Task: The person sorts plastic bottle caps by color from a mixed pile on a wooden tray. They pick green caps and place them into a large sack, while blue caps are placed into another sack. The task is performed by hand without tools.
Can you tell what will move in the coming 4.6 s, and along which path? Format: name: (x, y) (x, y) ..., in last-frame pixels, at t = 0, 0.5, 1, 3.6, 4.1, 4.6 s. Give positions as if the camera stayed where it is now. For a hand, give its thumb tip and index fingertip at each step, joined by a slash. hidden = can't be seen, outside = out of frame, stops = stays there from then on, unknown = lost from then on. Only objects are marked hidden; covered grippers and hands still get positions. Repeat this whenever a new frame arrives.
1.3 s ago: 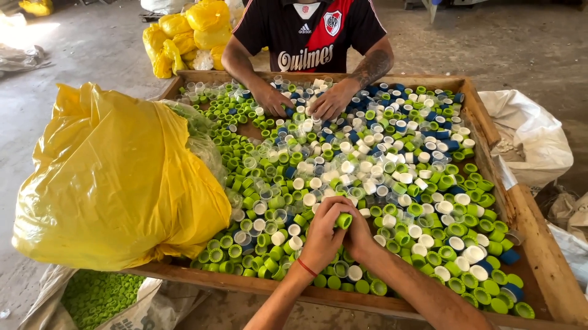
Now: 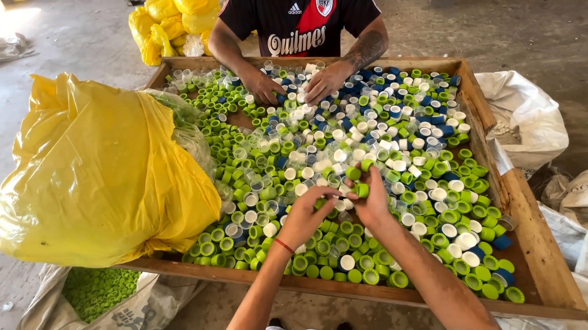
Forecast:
handful of green bottle caps: (359, 179) (363, 177) (357, 178) hidden hidden (140, 319)
left hand: (333, 200)/(339, 195) (335, 231)/(329, 219) (328, 223)/(325, 221) unknown

